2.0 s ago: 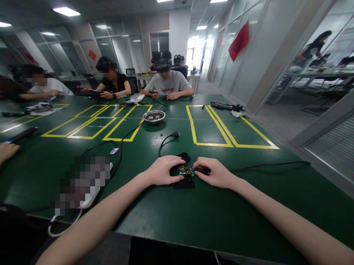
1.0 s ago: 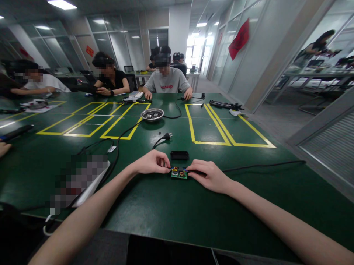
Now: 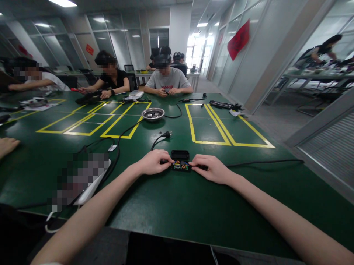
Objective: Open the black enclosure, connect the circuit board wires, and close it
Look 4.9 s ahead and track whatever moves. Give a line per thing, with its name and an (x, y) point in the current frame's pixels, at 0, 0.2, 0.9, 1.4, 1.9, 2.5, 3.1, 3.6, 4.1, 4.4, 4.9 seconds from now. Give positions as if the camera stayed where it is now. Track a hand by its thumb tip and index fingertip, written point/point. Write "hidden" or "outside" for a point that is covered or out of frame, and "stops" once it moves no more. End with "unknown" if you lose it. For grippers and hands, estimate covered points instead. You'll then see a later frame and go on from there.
black plastic enclosure lid: (180, 155) (180, 155) (180, 153) (181, 153) (180, 159) (180, 159) (181, 161) (181, 162) (181, 163) stops
left hand: (170, 165)/(173, 167) (169, 161)/(172, 163) (171, 153)/(172, 153) (171, 153)/(172, 153) (168, 157)/(172, 157) (173, 157)/(175, 157) (174, 159)/(175, 159) (177, 160)/(177, 161) (184, 170)/(173, 164) (185, 175)/(174, 167) (184, 172)/(177, 166)
right hand: (192, 168)/(190, 171) (192, 164)/(190, 166) (191, 156)/(187, 155) (192, 155)/(188, 154) (190, 160)/(191, 161) (189, 165)/(186, 159) (189, 169)/(186, 163) (187, 164)/(187, 165) (185, 169)/(185, 164) (186, 172)/(182, 165) (186, 169)/(184, 166)

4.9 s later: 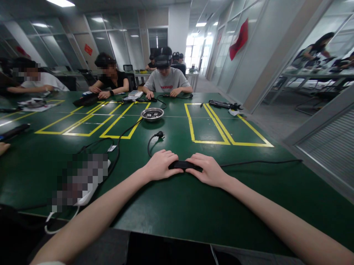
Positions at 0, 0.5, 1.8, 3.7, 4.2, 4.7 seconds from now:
black plastic enclosure base: (182, 169) (184, 170) (195, 156) hidden (239, 141) (239, 141)
black plastic enclosure lid: (182, 164) (185, 164) (194, 152) hidden hidden hidden
left hand: (184, 172)/(176, 166) (184, 173)/(187, 158) (185, 166)/(190, 152) (181, 172)/(186, 169) stops
right hand: (185, 169)/(183, 165) (185, 164)/(186, 167) (194, 156)/(200, 155) unknown

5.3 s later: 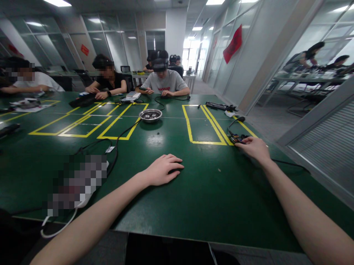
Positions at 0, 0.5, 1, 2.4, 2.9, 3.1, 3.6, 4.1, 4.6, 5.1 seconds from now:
green circuit board with attached black power cords: (237, 138) (246, 139) hidden (180, 168) (182, 169) (181, 168) (180, 164) (182, 168) stops
black plastic enclosure base: (234, 141) (234, 141) hidden (186, 189) (184, 188) (183, 179) (180, 172) stops
left hand: (179, 172)/(184, 170) (179, 173)/(185, 170) (179, 173)/(184, 170) (184, 184)/(185, 162) (181, 185)/(186, 164) (179, 174)/(184, 163) (176, 165)/(174, 161) (172, 167)/(170, 168) stops
right hand: (234, 143)/(240, 144) (248, 138)/(251, 134) unknown

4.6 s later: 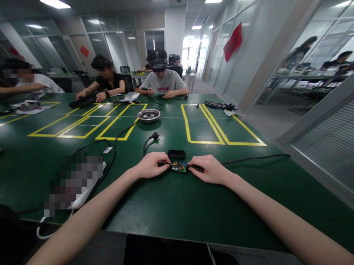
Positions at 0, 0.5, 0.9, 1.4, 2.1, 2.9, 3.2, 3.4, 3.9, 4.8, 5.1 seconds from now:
black plastic enclosure lid: (177, 154) (177, 154) (177, 154) (177, 155) (178, 162) (178, 161) (179, 163) (180, 165) (180, 164) (181, 168) (182, 168)
left hand: (168, 166)/(169, 168) (168, 167)/(170, 168) (168, 163)/(165, 166) (169, 155)/(169, 153) (171, 165)/(172, 161) (175, 158)/(175, 160) (177, 167)/(173, 163) (176, 171)/(173, 163) (178, 170)/(176, 164) (179, 174)/(178, 166) (181, 174)/(178, 167)
right hand: (189, 168)/(188, 169) (189, 169)/(186, 170) (188, 162)/(188, 165) (186, 156)/(183, 154) (186, 166)/(186, 164) (182, 164)/(181, 161) (181, 170)/(178, 159) (180, 172)/(179, 163) (180, 170)/(181, 165) (183, 173)/(181, 167) (184, 175)/(183, 168)

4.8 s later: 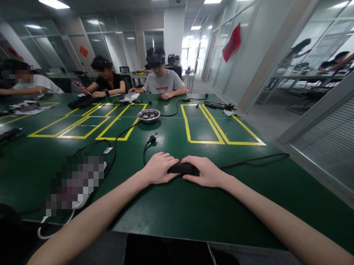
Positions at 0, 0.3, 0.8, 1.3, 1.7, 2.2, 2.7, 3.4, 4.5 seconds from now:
black plastic enclosure base: (181, 172) (183, 172) (191, 155) (234, 132) (235, 140) (237, 139) (238, 142) (239, 140) hidden
black plastic enclosure lid: (181, 168) (183, 168) (191, 151) (234, 128) (235, 137) (238, 136) (244, 135) hidden hidden
left hand: (180, 174)/(178, 165) (182, 174)/(179, 167) (179, 168)/(184, 154) (175, 168)/(177, 165) (175, 168)/(177, 166) (175, 168)/(177, 166) stops
right hand: (184, 173)/(181, 167) (185, 175)/(183, 168) (190, 156)/(198, 154) (229, 133)/(237, 133) (230, 141)/(236, 140) (234, 141)/(239, 139) (248, 134)/(247, 135) (236, 140)/(240, 139) unknown

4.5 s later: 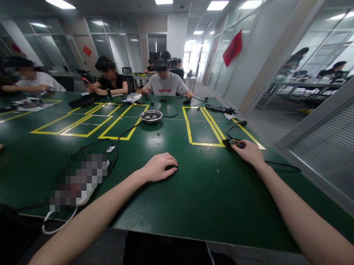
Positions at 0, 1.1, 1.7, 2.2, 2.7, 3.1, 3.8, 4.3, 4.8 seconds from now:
left hand: (176, 169)/(178, 170) (178, 177)/(175, 163) (176, 188)/(175, 167) (177, 177)/(178, 166) (176, 171)/(178, 161) (176, 171)/(179, 159) (167, 171)/(165, 168) (164, 174)/(164, 171) (163, 176)/(164, 173)

